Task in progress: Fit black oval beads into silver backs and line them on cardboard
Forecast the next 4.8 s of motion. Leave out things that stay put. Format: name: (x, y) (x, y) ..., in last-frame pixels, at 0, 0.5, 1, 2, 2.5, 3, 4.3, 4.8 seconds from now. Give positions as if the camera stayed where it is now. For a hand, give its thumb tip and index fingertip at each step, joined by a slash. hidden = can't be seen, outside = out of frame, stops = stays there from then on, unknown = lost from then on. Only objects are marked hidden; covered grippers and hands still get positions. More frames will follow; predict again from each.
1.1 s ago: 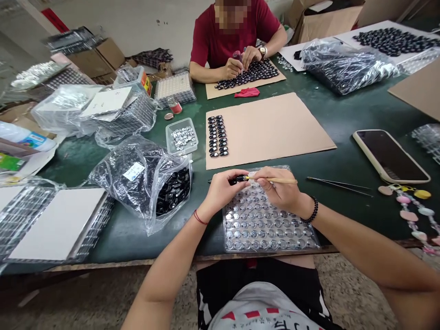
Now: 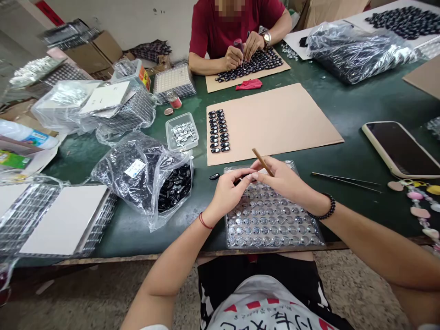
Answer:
wooden pick-up stick: (263, 162) (274, 154) (246, 134) (268, 162) (275, 165) (276, 169) (278, 155) (301, 161)
black oval bead: (239, 180) (253, 172) (236, 149) stops
black oval bead: (214, 176) (214, 176) (209, 179) (219, 170) (235, 177) stops
left hand: (253, 175)/(258, 172) (247, 170)/(250, 162) (218, 182)/(213, 176) (221, 158)/(224, 160) (247, 172)/(247, 169) (247, 171)/(245, 179) (252, 174)/(255, 172) (252, 173)/(253, 168)
right hand: (252, 174)/(252, 170) (254, 173)/(253, 164) (241, 150)/(240, 147) (256, 164)/(258, 175) (260, 169)/(258, 172) (261, 171)/(257, 174) (272, 150)/(266, 163) (284, 160)/(271, 167)

